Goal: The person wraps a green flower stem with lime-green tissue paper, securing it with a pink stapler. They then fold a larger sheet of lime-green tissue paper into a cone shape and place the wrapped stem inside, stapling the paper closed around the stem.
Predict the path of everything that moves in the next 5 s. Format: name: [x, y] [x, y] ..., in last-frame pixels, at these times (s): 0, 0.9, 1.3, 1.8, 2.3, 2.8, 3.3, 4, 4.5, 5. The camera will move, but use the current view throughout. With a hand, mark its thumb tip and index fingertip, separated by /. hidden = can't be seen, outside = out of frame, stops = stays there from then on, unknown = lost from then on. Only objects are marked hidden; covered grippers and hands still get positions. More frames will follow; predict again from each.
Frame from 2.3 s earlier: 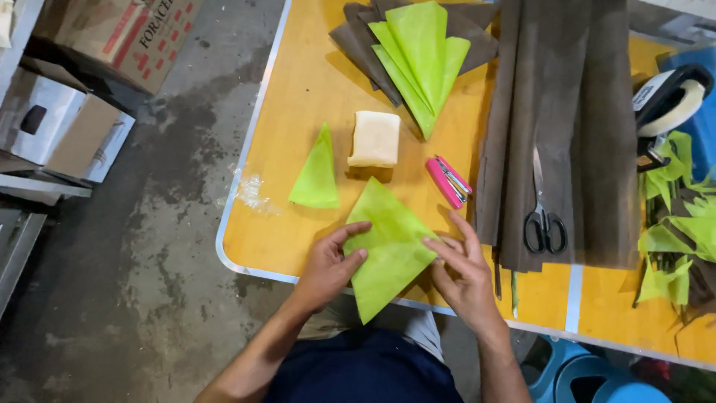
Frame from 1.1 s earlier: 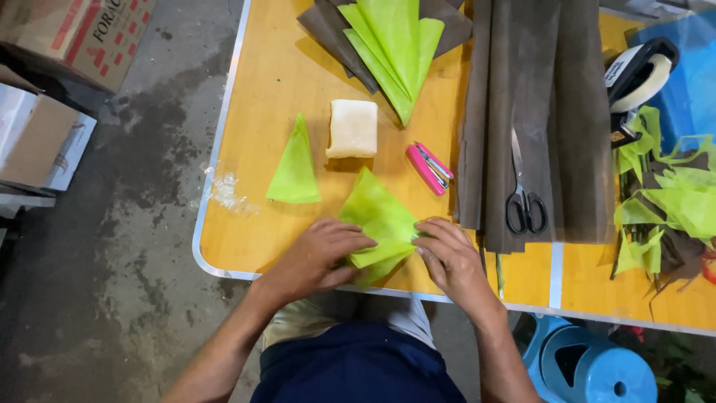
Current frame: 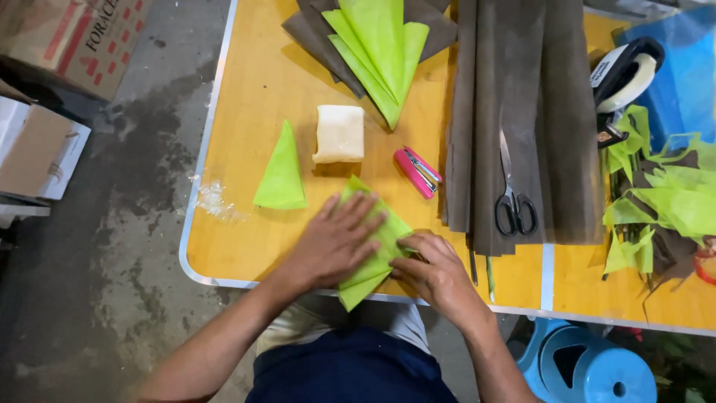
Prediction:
lime-green tissue paper sheet: [373, 243] [367, 243] [368, 246] [371, 242] [373, 243] [371, 242] [364, 250] [369, 223] [369, 218] [363, 215]
left hand: [380, 245]/[388, 212] [358, 304]/[364, 247] [354, 248]/[355, 233] [361, 223]/[348, 208] [359, 224]/[348, 203] [359, 220]/[345, 197] [346, 265]/[351, 207] [359, 259]/[355, 238] [372, 264]/[373, 240] [371, 266]/[372, 244]
right hand: [391, 270]/[389, 264] [396, 261]/[395, 254] [392, 252]/[399, 226] [411, 236]/[419, 216] [411, 239]/[414, 229] [413, 226]/[423, 240] [398, 258]/[399, 253] [372, 268]/[377, 260] [386, 262]/[396, 248] [379, 251]/[405, 211]

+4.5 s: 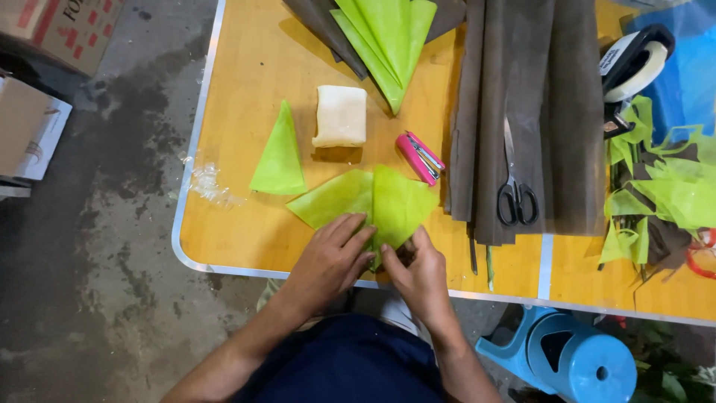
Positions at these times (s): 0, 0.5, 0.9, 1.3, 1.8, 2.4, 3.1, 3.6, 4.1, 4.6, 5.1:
lime-green tissue paper sheet: [371, 205] [366, 202] [367, 201] [358, 197] [368, 198] [366, 198] [354, 203] [346, 202] stops
left hand: [376, 253]/[377, 228] [373, 254]/[375, 232] [377, 259]/[379, 222] [379, 259]/[376, 223] [380, 245]/[385, 212] [385, 252]/[385, 215] [347, 255]/[367, 225] [369, 268]/[367, 239] [360, 252]/[360, 244] [358, 249]/[359, 241] [356, 250]/[367, 236]
right hand: [388, 251]/[398, 236] [382, 240]/[410, 199] [375, 238]/[398, 213] [380, 222]/[381, 214] [409, 208]/[438, 169] [418, 209]/[444, 175] [397, 245]/[383, 238] [398, 227]/[395, 228] [386, 209]/[384, 182] [392, 211]/[387, 176] [392, 209]/[387, 192]

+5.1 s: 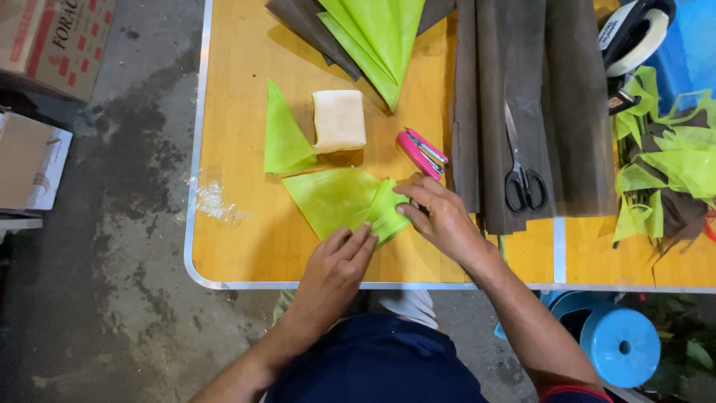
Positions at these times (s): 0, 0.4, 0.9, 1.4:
lime-green tissue paper sheet: [347, 205] [346, 204] [342, 201] [341, 230]
left hand: [366, 252]/[376, 236] [363, 254]/[373, 231] [361, 256]/[370, 232] [343, 295]/[353, 279]
right hand: [398, 207]/[391, 191] [399, 218]/[389, 205] [385, 226]/[377, 195] [377, 269]/[377, 237]

